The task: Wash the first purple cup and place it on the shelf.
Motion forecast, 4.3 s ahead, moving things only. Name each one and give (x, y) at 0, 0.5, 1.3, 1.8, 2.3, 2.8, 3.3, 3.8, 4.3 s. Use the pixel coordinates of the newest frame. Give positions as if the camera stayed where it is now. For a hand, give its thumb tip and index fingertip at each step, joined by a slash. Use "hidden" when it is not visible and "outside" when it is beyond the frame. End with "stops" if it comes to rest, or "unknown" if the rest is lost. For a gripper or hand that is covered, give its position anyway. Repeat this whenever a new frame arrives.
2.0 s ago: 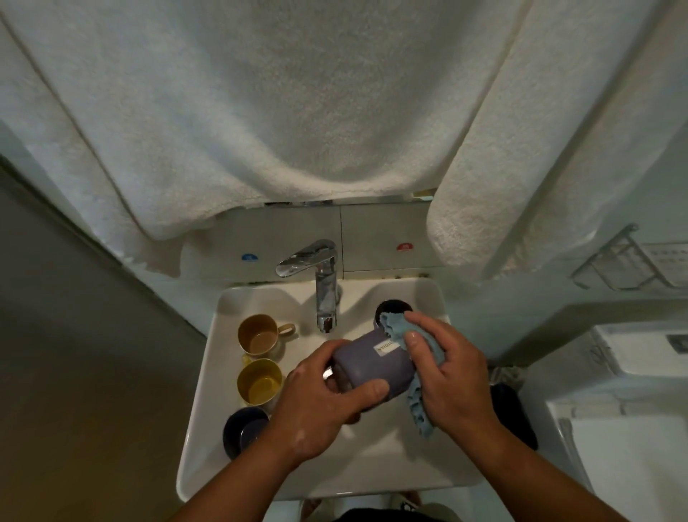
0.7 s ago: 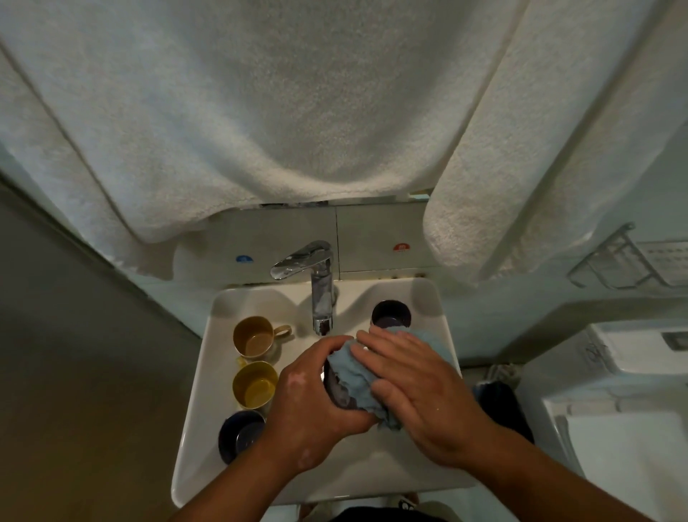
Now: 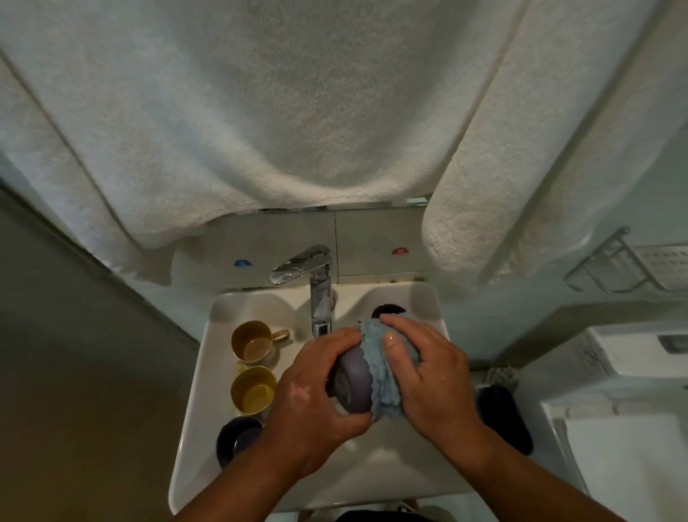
purple mug: (369, 375) (373, 363) (378, 372) (368, 376) (358, 387) (362, 369) (368, 356) (352, 365) (358, 378)
blue cloth: (385, 366) (394, 359) (409, 363) (429, 364) (361, 365) (398, 370) (413, 352) (374, 360) (374, 370)
left hand: (381, 410)/(359, 330) (392, 406)/(357, 329) (381, 428)/(367, 348) (378, 416)/(348, 349) (386, 422)/(354, 350) (375, 418)/(343, 331) (364, 406)/(341, 329) (384, 412)/(354, 337) (382, 423)/(360, 345)
right hand: (389, 331)/(380, 312) (402, 335)/(389, 313) (412, 325)/(415, 304) (454, 326)/(431, 321) (364, 367)/(357, 338) (388, 349)/(383, 312) (394, 374)/(406, 298) (355, 368)/(357, 322) (378, 357)/(362, 336)

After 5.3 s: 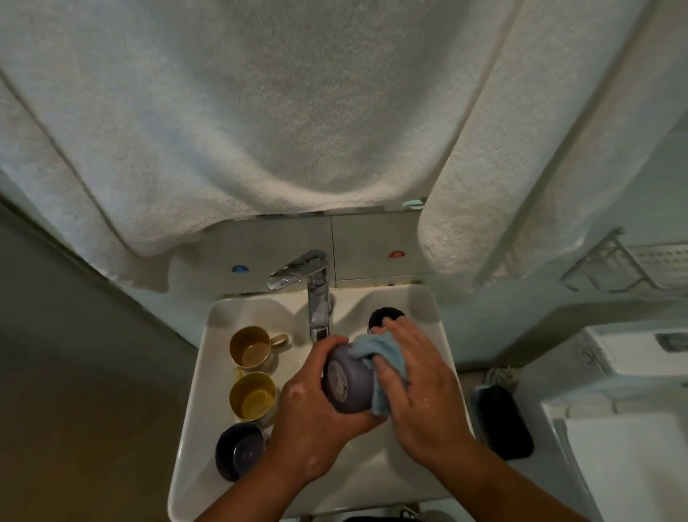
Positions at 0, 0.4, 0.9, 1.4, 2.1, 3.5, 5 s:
purple mug: (358, 377) (370, 388) (376, 396) (357, 376) (369, 393) (469, 375) outside
blue cloth: (382, 362) (394, 351) (418, 398) (366, 392) (378, 396) hidden hidden
left hand: (396, 421)/(356, 341) (393, 440)/(366, 347) (391, 444)/(369, 353) (389, 410)/(361, 342) (408, 430)/(386, 360) (501, 410)/(475, 339) outside
right hand: (372, 359)/(377, 324) (394, 340)/(381, 340) (408, 346)/(421, 326) (346, 419)/(336, 370) (368, 411)/(358, 374) (512, 421)/(504, 344) outside

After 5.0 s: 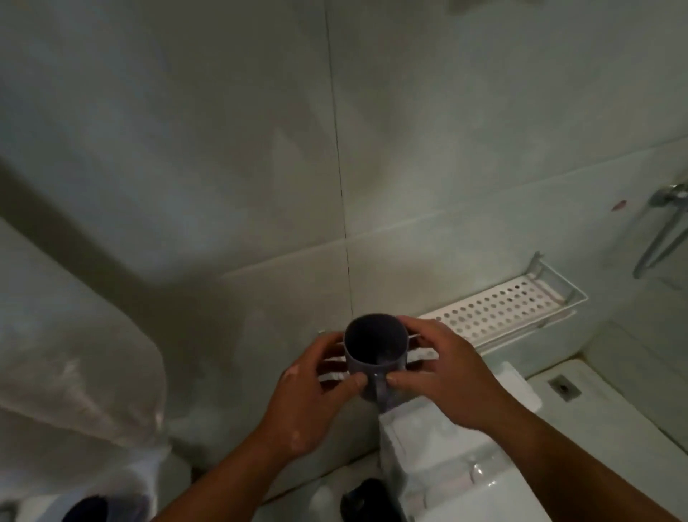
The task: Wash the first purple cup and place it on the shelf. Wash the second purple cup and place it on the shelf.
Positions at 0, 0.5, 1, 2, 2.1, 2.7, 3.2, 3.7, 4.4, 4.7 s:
purple mug: (376, 351) (356, 332) (351, 337) (370, 325) (370, 325) (370, 325) hidden hidden hidden hidden
purple mug: (102, 509) (102, 509) (102, 509) (102, 509) (102, 509) (102, 509) outside outside outside outside
left hand: (363, 376)/(353, 338) (352, 348)/(337, 326) (345, 353)/(333, 330) outside outside outside outside outside outside outside
right hand: (386, 377)/(390, 321) (372, 347)/(372, 304) (366, 352)/(366, 311) outside outside outside outside/(100, 488) outside outside outside

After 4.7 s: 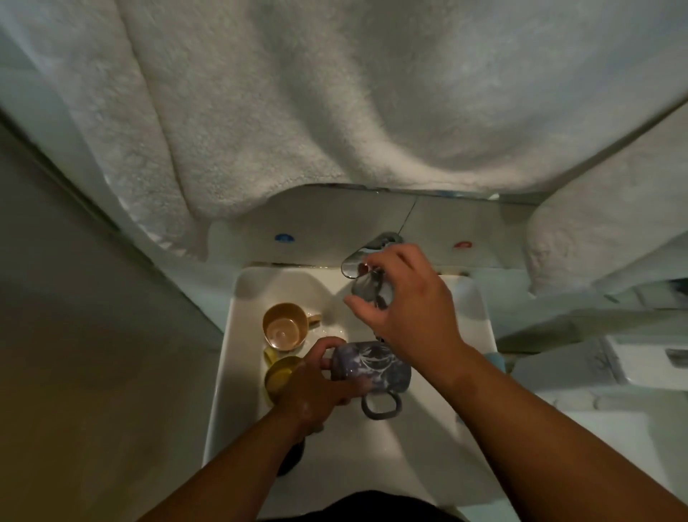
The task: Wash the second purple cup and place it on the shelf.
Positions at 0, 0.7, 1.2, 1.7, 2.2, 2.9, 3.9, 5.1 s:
purple mug: (371, 368) (370, 361) (372, 362) (370, 369) (352, 366) (359, 368) (364, 364) (373, 361)
left hand: (371, 378)/(351, 342) (370, 376)/(351, 340) (373, 377)/(351, 338) (367, 404)/(348, 349) (349, 399)/(338, 350) (361, 403)/(344, 347) (365, 399)/(350, 338) (364, 347)/(357, 323)
right hand: (348, 297)/(366, 263) (345, 270)/(364, 254) (349, 263)/(366, 252) (416, 351)/(413, 352) (373, 356)/(377, 370) (373, 355)/(369, 363) (380, 344)/(376, 357) (403, 343)/(387, 350)

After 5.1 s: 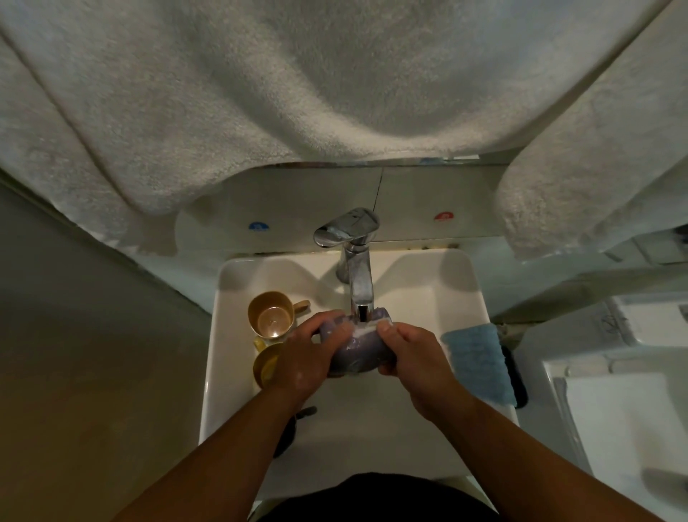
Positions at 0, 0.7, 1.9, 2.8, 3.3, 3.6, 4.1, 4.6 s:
purple mug: (358, 342) (355, 341) (339, 347) (354, 345) (357, 343) (356, 339) (349, 344) (348, 345)
left hand: (346, 329)/(339, 306) (359, 344)/(344, 312) (343, 379)/(324, 325) (355, 362)/(341, 320) (342, 342)/(338, 316) (349, 355)/(334, 314) (353, 375)/(334, 319) (354, 376)/(333, 321)
right hand: (384, 321)/(369, 330) (381, 325)/(365, 334) (360, 342)/(349, 342) (375, 324)/(361, 332) (375, 322)/(364, 332) (350, 344)/(367, 325) (363, 321)/(364, 329) (345, 335)/(360, 331)

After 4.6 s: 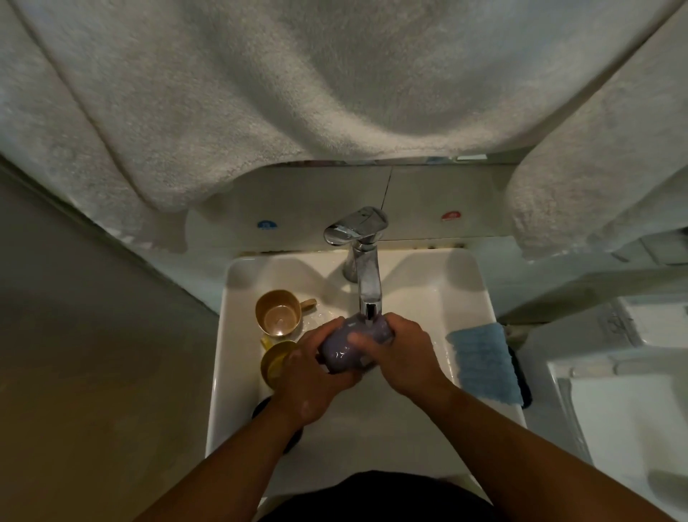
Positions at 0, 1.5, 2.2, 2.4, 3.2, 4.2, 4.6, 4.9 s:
left hand: (362, 374)/(340, 319) (359, 358)/(343, 312) (365, 369)/(342, 316) (364, 372)/(341, 319) (362, 363)/(328, 317) (372, 387)/(347, 331) (359, 376)/(334, 329) (336, 341)/(327, 320)
right hand: (353, 333)/(368, 329) (389, 332)/(379, 338) (385, 313)/(375, 324) (359, 338)/(370, 333) (368, 330)/(375, 323) (349, 342)/(371, 330) (365, 332)/(364, 330) (368, 343)/(360, 333)

